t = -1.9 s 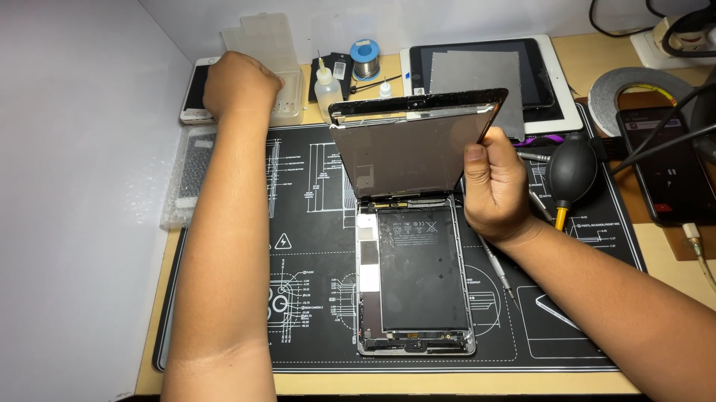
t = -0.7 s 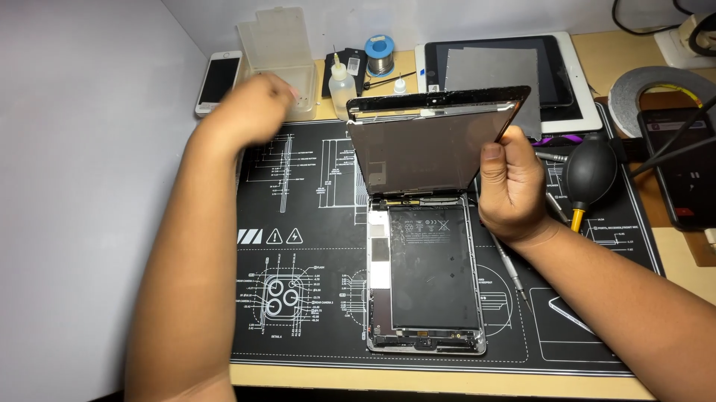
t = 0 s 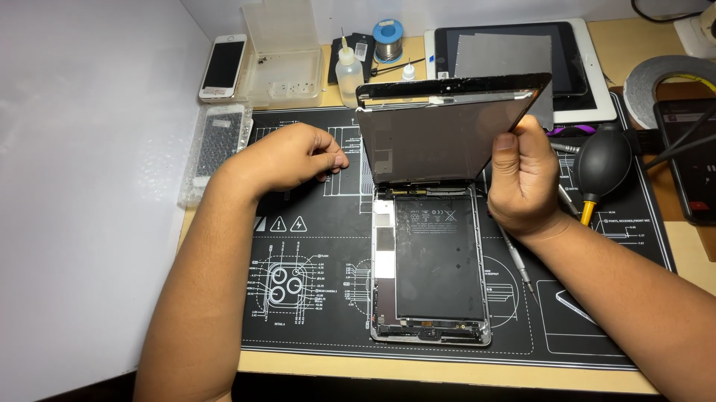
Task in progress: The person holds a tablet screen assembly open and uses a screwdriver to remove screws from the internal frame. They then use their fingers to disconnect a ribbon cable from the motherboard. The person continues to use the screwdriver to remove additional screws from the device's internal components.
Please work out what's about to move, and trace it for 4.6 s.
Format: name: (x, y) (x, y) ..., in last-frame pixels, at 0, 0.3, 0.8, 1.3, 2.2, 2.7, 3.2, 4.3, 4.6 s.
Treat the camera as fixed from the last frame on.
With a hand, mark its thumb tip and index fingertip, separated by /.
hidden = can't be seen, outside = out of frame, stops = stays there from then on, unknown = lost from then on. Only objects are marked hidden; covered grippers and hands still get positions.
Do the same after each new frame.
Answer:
tablet screen assembly: (441, 132) (440, 131) (441, 132) (442, 131) (446, 132) (448, 133) (450, 135) (445, 116) (444, 113)
silver screwdriver with red cap: (517, 260) (517, 260) (517, 260) (517, 260) (517, 260) (517, 260) (517, 260) (494, 228) (498, 224)
left hand: (340, 161)/(338, 172) (340, 166)/(336, 170) (334, 166)/(331, 171) (331, 156)/(352, 128) (389, 176)/(398, 172) (386, 178)/(394, 174) (390, 183)/(397, 175) (387, 181)/(380, 181) (388, 179)/(378, 180)
right hand: (511, 132)/(489, 137) (511, 133)/(488, 136) (513, 134)/(489, 137) (514, 132)/(490, 135) (469, 146)/(487, 131) (471, 146)/(490, 135) (467, 153)/(499, 120) (496, 242)/(529, 253) (499, 245)/(528, 257)

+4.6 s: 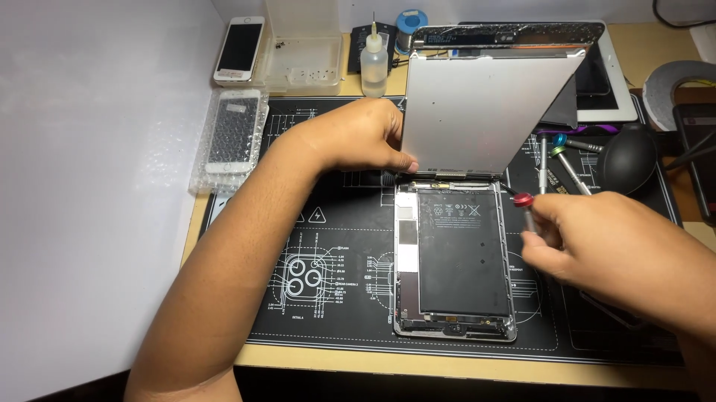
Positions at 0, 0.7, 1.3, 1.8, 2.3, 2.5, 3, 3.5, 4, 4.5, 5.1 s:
silver screwdriver with red cap: (529, 220) (382, 184) (409, 207) (550, 190) (585, 179) (586, 177) (572, 176) (573, 176) (578, 174) (578, 176) (536, 237)
right hand: (528, 241)/(557, 253) (406, 228)/(388, 207) (410, 212)/(390, 203) (538, 196)/(539, 175) (582, 177)/(612, 134) (581, 175)/(647, 127) (561, 171)/(606, 129) (565, 168)/(610, 129) (570, 169)/(617, 129) (573, 168)/(620, 130) (512, 249)/(576, 232)

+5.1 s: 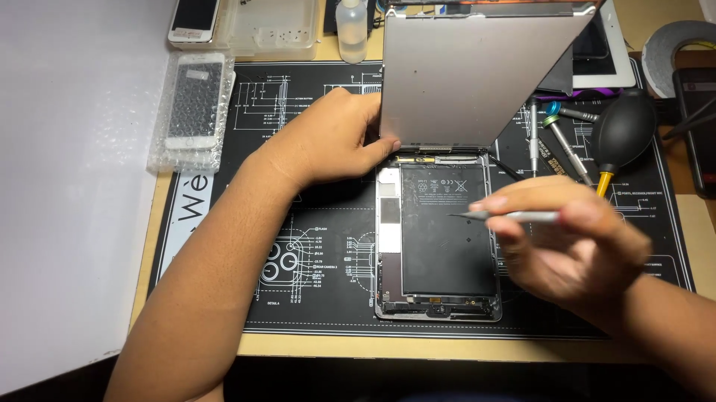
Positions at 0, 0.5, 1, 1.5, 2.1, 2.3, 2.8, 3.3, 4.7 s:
silver screwdriver with red cap: (526, 217) (421, 156) (429, 156) (430, 154) (415, 151) (413, 151) (412, 149) (412, 148) (415, 141)
right hand: (498, 229)/(570, 210) (412, 162)/(441, 132) (418, 166)/(442, 127) (424, 164)/(447, 126) (411, 161)/(427, 126) (408, 159)/(425, 124) (408, 159)/(424, 121) (400, 156)/(420, 120) (405, 153)/(428, 105)

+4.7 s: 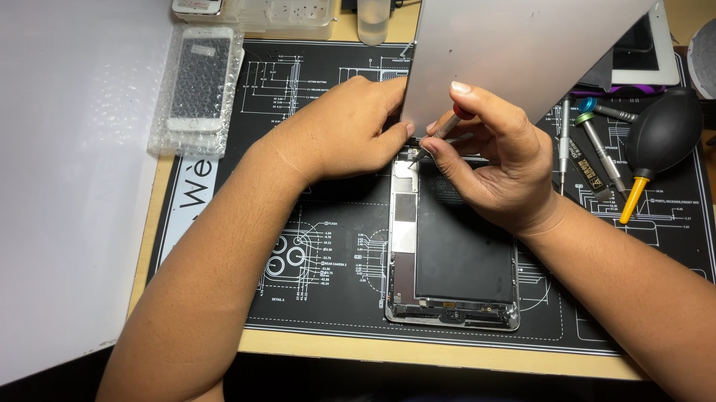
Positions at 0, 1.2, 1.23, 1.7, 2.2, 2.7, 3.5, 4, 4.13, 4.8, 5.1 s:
silver screwdriver with red cap: (441, 133) (440, 131) (440, 130) (457, 153) (448, 158) (445, 163) (436, 171) (434, 168) (434, 168) (433, 157) (427, 160)
left hand: (405, 128)/(400, 127) (406, 126)/(401, 125) (406, 126)/(401, 125) (408, 126)/(401, 125) (408, 127)/(400, 127) (407, 127)/(401, 127) (421, 129)/(407, 121) (419, 130)/(401, 126) (420, 128)/(403, 126) (427, 128)/(401, 125) (421, 124)/(404, 127)
right hand: (428, 145)/(459, 93) (421, 146)/(458, 90) (421, 146)/(458, 90) (440, 162)/(480, 118) (433, 165)/(466, 121) (424, 172)/(459, 132) (427, 177)/(450, 148) (424, 178)/(441, 144) (430, 177)/(438, 145) (431, 178)/(445, 123) (417, 181)/(435, 130)

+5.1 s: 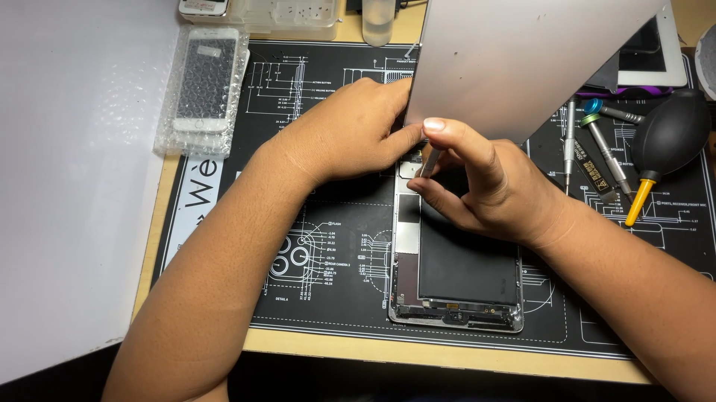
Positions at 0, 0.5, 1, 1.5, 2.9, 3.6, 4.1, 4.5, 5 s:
right hand: (420, 182)/(439, 132) (431, 173)/(447, 113) (420, 179)/(447, 109) (430, 180)/(444, 121) (432, 180)/(443, 137) (437, 175)/(442, 131) (425, 171)/(444, 126) (424, 176)/(441, 125) (430, 175)/(446, 134)

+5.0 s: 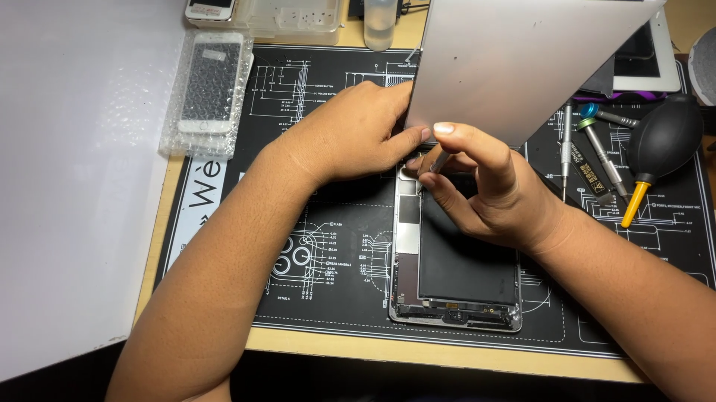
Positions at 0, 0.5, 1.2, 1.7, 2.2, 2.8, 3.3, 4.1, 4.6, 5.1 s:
silver screwdriver with red cap: (437, 163) (440, 156) (444, 157) (444, 155) (437, 180) (464, 187) (463, 183) (379, 173) (437, 158) (587, 156)
left hand: (423, 131)/(402, 131) (416, 124)/(412, 124) (415, 123)/(407, 125) (416, 125)/(408, 125) (419, 126)/(416, 120) (417, 122)/(417, 117) (417, 121)/(420, 113) (415, 125)/(406, 124) (417, 123)/(402, 116) (421, 120)/(408, 122)
right hand: (429, 177)/(444, 136) (436, 174)/(451, 123) (441, 173)/(460, 126) (439, 173)/(461, 117) (434, 189)/(450, 165) (445, 181)/(479, 147) (439, 180)/(443, 173) (400, 180)/(372, 169) (432, 165)/(425, 156) (575, 160)/(620, 100)

